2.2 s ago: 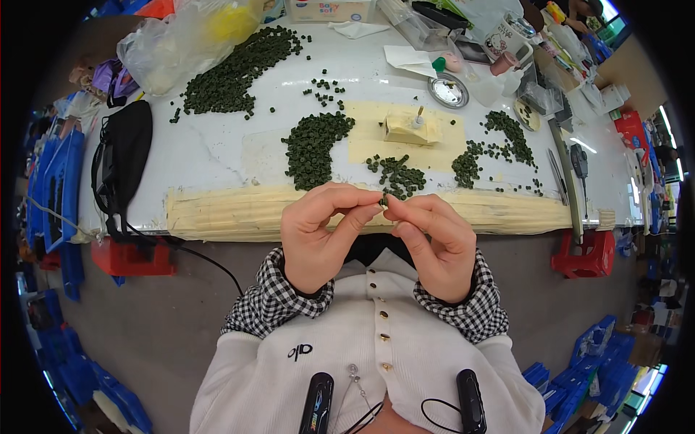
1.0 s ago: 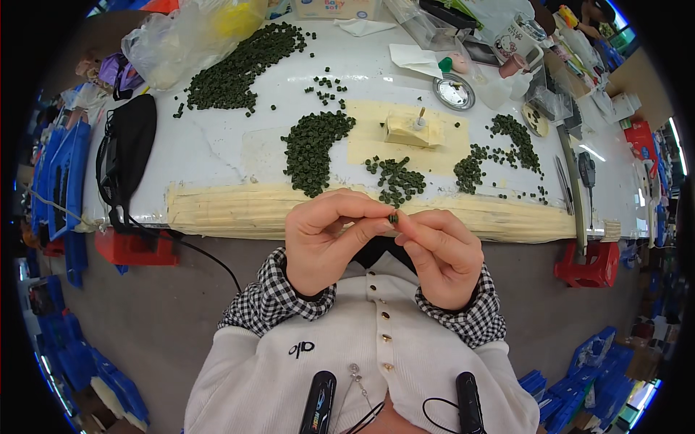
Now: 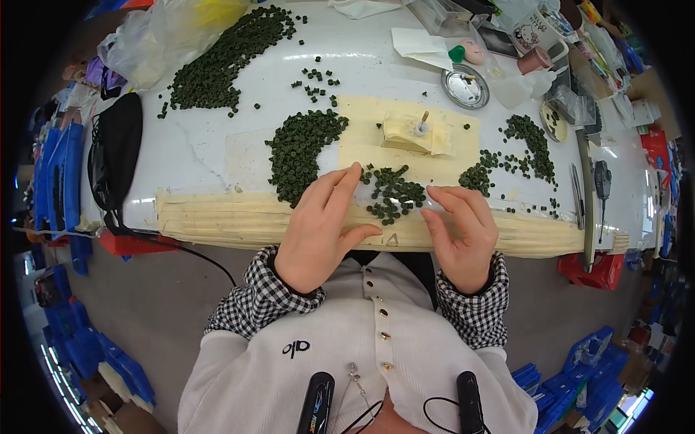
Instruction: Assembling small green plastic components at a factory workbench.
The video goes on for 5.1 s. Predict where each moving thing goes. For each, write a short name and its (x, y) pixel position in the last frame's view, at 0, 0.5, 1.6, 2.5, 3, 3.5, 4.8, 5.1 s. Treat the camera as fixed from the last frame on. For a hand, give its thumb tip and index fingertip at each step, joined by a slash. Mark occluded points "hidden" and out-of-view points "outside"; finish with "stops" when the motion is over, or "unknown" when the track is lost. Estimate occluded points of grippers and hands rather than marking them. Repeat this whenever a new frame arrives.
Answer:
left hand: (366, 223)/(359, 172) (372, 208)/(374, 177) outside (266, 210)/(252, 178) (301, 206)/(278, 188) (288, 197)/(276, 174) (250, 154)/(265, 150) (277, 147)/(291, 141)
right hand: (432, 209)/(437, 190) (436, 205)/(440, 186) (447, 193)/(447, 182) stops

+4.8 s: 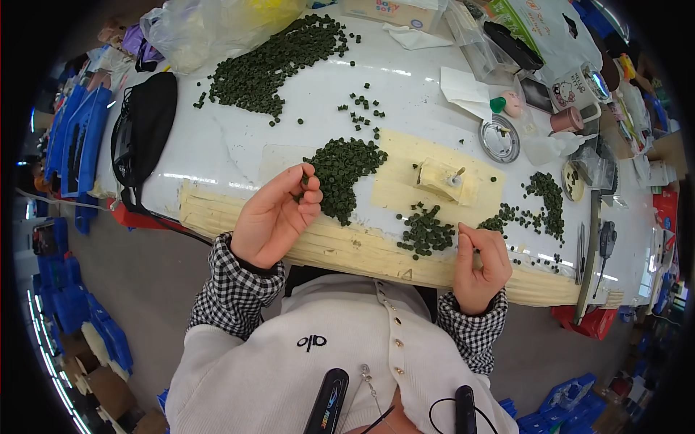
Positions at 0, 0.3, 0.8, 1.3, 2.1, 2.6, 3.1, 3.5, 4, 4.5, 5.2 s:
small green plastic component: hidden hidden hidden (358, 196) (378, 204) (410, 228) (420, 236) (417, 237) (419, 232) (416, 236) (422, 231)
left hand: (291, 170)/(307, 170) (321, 172)/(336, 169) (341, 185)/(358, 177) (343, 196)/(360, 182) (364, 204)/(379, 192) (398, 226)/(413, 221) (403, 241)/(411, 230) (409, 247)/(411, 230) (410, 242)/(412, 228) (407, 245)/(414, 228) (408, 239)/(412, 225)
right hand: (462, 236)/(465, 227) (461, 236)/(464, 227) (512, 241)/(517, 234) (483, 237)/(488, 233) (485, 238)/(490, 232) (436, 234)/(445, 229) (423, 241)/(429, 232) (423, 243)/(429, 232) (425, 246)/(425, 228) (422, 250)/(422, 235) (427, 238)/(431, 222)

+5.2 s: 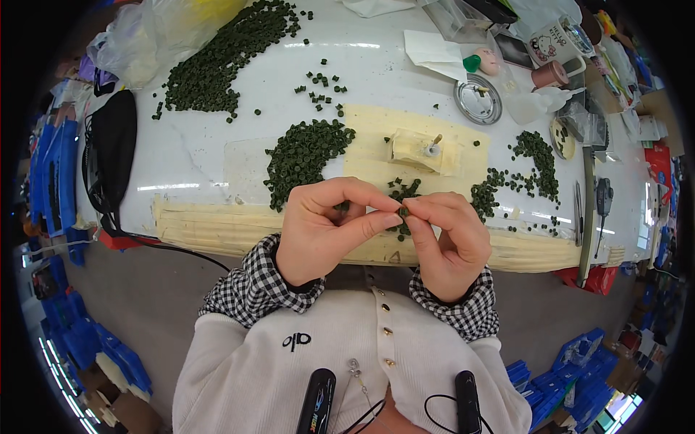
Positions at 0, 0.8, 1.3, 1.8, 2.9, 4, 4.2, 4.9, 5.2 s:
small green plastic component: (403, 212) (399, 207) (400, 205) (399, 202) (395, 195) (395, 200) (396, 201) (396, 196) (396, 202)
thin glue applicator with tan handle: (437, 140) (437, 140) (437, 140) (437, 140) (437, 139) (437, 186) (460, 174) (440, 140) (440, 140)
left hand: (388, 222)/(391, 206) (384, 216)/(391, 201) (386, 214)/(392, 199) (384, 211)/(391, 197) (384, 205)/(386, 189) (383, 211)/(387, 194) (383, 211)/(388, 195) (384, 205)/(386, 189) (383, 211)/(388, 196)
right hand: (409, 218)/(411, 201) (405, 224)/(405, 204) (408, 224)/(408, 202) (407, 224)/(406, 200) (442, 148)/(448, 139) (444, 184)/(432, 174) (466, 171)/(455, 161) (414, 205)/(418, 189) (404, 209)/(407, 197)

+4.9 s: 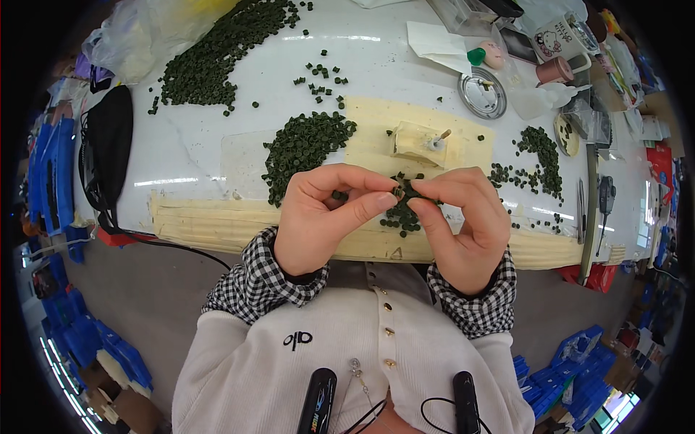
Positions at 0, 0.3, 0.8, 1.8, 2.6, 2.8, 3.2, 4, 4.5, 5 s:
small green plastic component: (399, 192) (399, 198) (400, 203) (402, 206) (402, 202) (402, 200) (402, 201) hidden hidden hidden
left hand: (387, 201)/(389, 184) (385, 207)/(391, 191) (385, 214)/(387, 201) (383, 217)/(385, 204) (381, 214)/(382, 199) (381, 215)/(383, 199) (381, 216)/(383, 199) (325, 166)/(338, 140) (316, 162)/(347, 156) (341, 171)/(362, 171)
right hand: (418, 202)/(422, 184) (407, 205)/(411, 193) (407, 208)/(410, 195) (409, 211)/(408, 197) (408, 208)/(413, 193) (408, 207)/(412, 193) (409, 208)/(413, 194) (499, 202)/(503, 197) (486, 185)/(491, 183) (488, 191)/(492, 181)

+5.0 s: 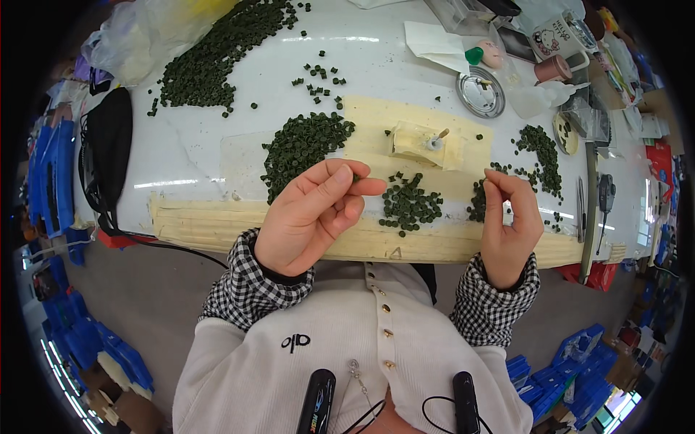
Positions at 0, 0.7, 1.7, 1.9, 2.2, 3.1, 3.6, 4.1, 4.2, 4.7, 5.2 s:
small green plastic component: (356, 178) (384, 197) (405, 209) (405, 207) (392, 196) stops
left hand: (340, 170)/(362, 171) (371, 202)/(390, 187) (387, 215)/(394, 203) (387, 216)/(392, 203) (382, 204)/(383, 187) (373, 204)/(377, 183) (374, 206)/(377, 186) stops
right hand: (488, 190)/(492, 180) (434, 203)/(410, 197) (401, 216)/(407, 199) (401, 216)/(405, 195) (393, 222)/(396, 186) (392, 220)/(394, 187) (391, 224)/(388, 191) (392, 224)/(391, 193) (393, 224)/(391, 194) (396, 221)/(392, 194) (413, 209)/(417, 175)

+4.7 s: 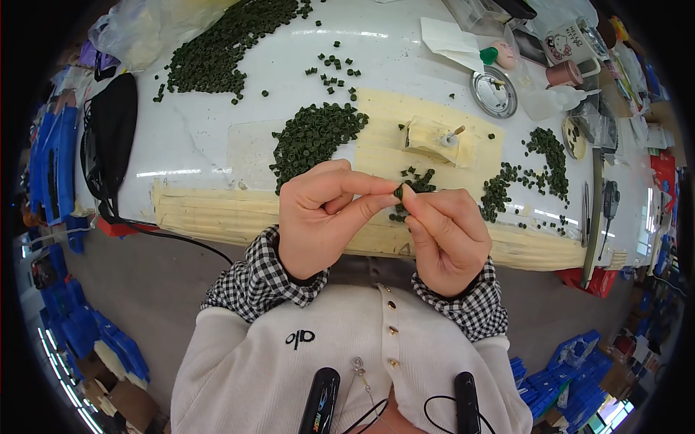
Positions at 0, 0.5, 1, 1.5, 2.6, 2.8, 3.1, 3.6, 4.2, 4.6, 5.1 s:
thin glue applicator with tan handle: (458, 130) (458, 130) (457, 129) (451, 187) (450, 186) (453, 186) (486, 138) (453, 129) stops
right hand: (407, 216)/(405, 188) (424, 204)/(431, 170) (468, 136)/(473, 128) (456, 187)/(450, 176) (451, 184)/(447, 174) (467, 181)/(458, 172) (497, 140)/(499, 137) (442, 187)/(451, 170) (416, 201)/(421, 187) (419, 201)/(420, 188) (418, 197)/(423, 182)

